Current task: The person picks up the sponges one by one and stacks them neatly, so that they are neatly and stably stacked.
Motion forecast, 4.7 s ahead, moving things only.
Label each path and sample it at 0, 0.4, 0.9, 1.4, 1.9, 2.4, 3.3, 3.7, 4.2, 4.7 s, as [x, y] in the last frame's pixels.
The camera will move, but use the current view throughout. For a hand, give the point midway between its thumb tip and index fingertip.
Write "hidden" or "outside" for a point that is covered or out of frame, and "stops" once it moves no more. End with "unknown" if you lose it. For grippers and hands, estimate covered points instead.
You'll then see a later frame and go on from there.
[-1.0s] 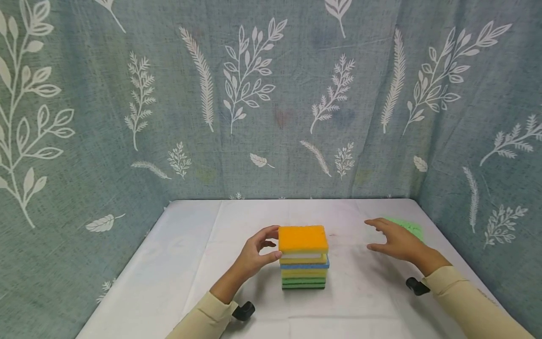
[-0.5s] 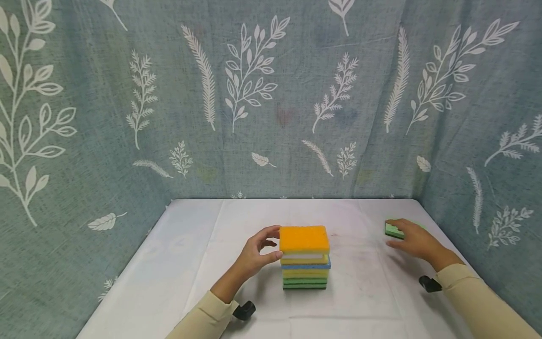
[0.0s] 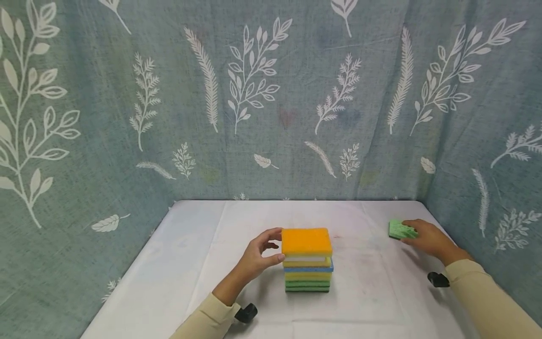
light green sponge: [407, 232] [407, 232] [407, 232] [408, 232] [406, 232] [406, 233] [406, 228] [400, 223] [394, 221] [387, 221]
right hand: [391, 231] [400, 232] [402, 233] [401, 236] [403, 237] [403, 238] [400, 231] [392, 226] [383, 224] [378, 223]

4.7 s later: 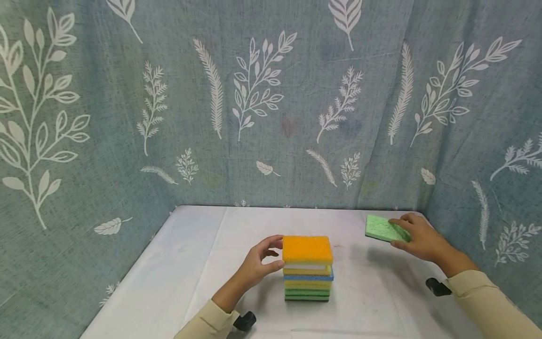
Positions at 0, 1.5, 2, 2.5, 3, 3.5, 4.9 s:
light green sponge: [388, 229] [366, 232] [361, 232] [353, 233] [345, 235] [333, 237] [309, 242]
right hand: [378, 232] [358, 234] [352, 235] [346, 235] [337, 238] [326, 241] [303, 246]

